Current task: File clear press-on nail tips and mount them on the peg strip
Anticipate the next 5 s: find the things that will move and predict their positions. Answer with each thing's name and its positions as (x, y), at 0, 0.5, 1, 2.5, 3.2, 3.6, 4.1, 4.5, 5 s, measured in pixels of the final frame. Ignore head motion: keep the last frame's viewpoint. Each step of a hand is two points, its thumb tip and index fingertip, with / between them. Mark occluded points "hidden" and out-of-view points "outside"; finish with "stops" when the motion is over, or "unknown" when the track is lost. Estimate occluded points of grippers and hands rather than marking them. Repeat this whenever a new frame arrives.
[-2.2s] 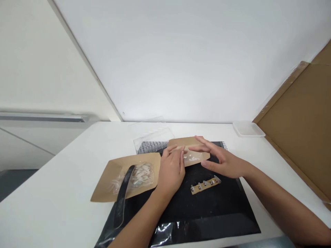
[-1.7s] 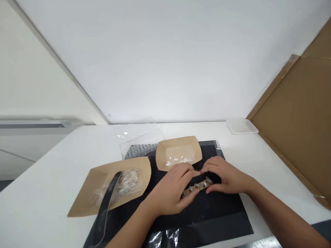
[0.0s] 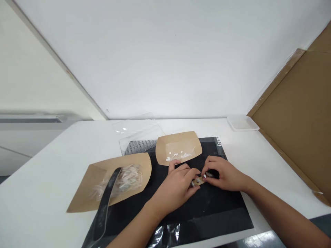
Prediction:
small metal nail-holder peg: (204, 176) (204, 175) (210, 170) (206, 188) hidden hidden (207, 181) (206, 179) (203, 179)
left hand: (198, 186)/(199, 176) (197, 186)/(199, 177) (199, 183)/(204, 174) (204, 189)/(210, 188) (202, 190)/(208, 190) (201, 189)/(206, 191) (199, 184)/(203, 184) (200, 183)/(206, 180) (199, 182)/(204, 182)
right hand: (207, 178)/(203, 178) (204, 177)/(203, 176) (208, 174)/(205, 172) (207, 192)/(206, 192) (207, 191)/(206, 192) (205, 192)/(206, 190) (207, 187)/(204, 187) (207, 183)/(209, 188) (206, 181)/(209, 188)

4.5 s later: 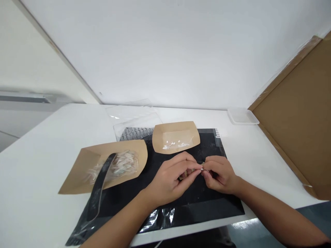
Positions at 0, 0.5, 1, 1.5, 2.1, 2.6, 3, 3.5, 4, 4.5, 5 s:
left hand: (196, 172)/(202, 169) (195, 171)/(200, 171) (196, 171)/(198, 173) (195, 170)/(194, 176) (196, 173)/(192, 179) (199, 173)/(196, 177) (199, 171)/(200, 172) (196, 169)/(201, 165) (196, 169)/(202, 167) stops
right hand: (203, 172)/(205, 177) (202, 170)/(204, 177) (201, 171)/(204, 177) (200, 172)/(205, 179) (198, 175)/(204, 182) (199, 174)/(203, 182) (202, 170)/(202, 175) (202, 166)/(204, 173) (202, 169)/(200, 170) (202, 167)/(197, 165) (200, 172)/(197, 164)

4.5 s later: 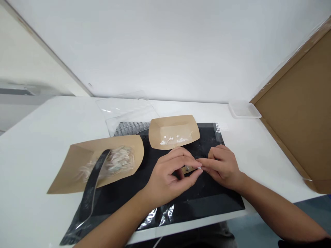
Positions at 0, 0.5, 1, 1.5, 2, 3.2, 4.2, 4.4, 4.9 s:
left hand: (198, 171)/(203, 168) (194, 169)/(202, 166) (195, 166)/(199, 161) (195, 163)/(199, 164) (192, 163)/(191, 173) (196, 164)/(197, 165) (191, 155)/(195, 153) (190, 154)/(190, 155) (196, 162)/(200, 160)
right hand: (201, 163)/(196, 162) (199, 169)/(196, 161) (204, 164)/(200, 162) (202, 164)/(202, 167) (199, 166)/(199, 168) (202, 164)/(201, 165) (204, 157)/(203, 160) stops

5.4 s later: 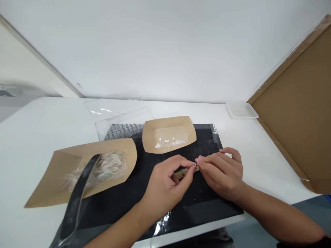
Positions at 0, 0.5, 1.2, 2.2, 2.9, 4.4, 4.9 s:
small metal nail-holder peg: (197, 165) (196, 164) (193, 163) (193, 167) (192, 169) (192, 172) (191, 177)
left hand: (195, 168)/(197, 170) (194, 168)/(197, 170) (193, 166)/(194, 169) (191, 169)/(194, 172) (191, 172)/(188, 178) (194, 177)/(187, 184) (189, 182)/(186, 187)
right hand: (203, 159)/(199, 165) (203, 159)/(198, 164) (197, 165)/(197, 166) (196, 166)/(200, 171) (195, 168)/(197, 171) (195, 176)/(196, 177) (194, 178)/(194, 178)

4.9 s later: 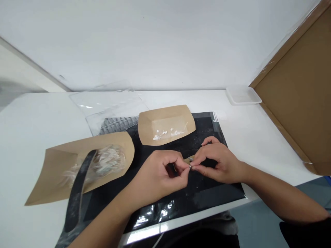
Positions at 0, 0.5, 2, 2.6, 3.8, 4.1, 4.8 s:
small metal nail-holder peg: (191, 167) (190, 164) (193, 157) (196, 160) (196, 173) (195, 173) (195, 170)
left hand: (188, 172)/(186, 177) (185, 168)/(183, 177) (191, 162)/(193, 161) (188, 164)/(195, 165) (188, 172)/(193, 178) (186, 171)/(192, 180) (187, 174)/(191, 175)
right hand: (194, 168)/(194, 168) (193, 166)/(193, 165) (195, 160)/(195, 161) (198, 162)/(198, 167) (198, 173)/(198, 177) (198, 173)/(197, 176) (199, 170)/(197, 173)

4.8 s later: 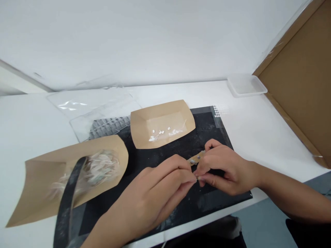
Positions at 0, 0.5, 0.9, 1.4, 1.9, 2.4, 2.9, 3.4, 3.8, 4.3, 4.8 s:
left hand: (188, 184)/(193, 183) (184, 180)/(192, 185) (185, 181)/(193, 187) (188, 182)/(192, 185) (189, 179)/(196, 185) (189, 179)/(197, 179) (191, 178)/(198, 173) (191, 173)/(194, 177) (191, 170)/(192, 179) (192, 176)/(196, 181) (191, 175)/(202, 173)
right hand: (202, 176)/(200, 180) (201, 176)/(202, 182) (201, 178)/(203, 183) (201, 179)/(200, 182) (202, 178)/(202, 185) (200, 180)/(206, 186) (200, 187)/(205, 181) (197, 183)/(202, 182) (195, 182)/(201, 183) (197, 186)/(204, 182) (199, 178)/(202, 182)

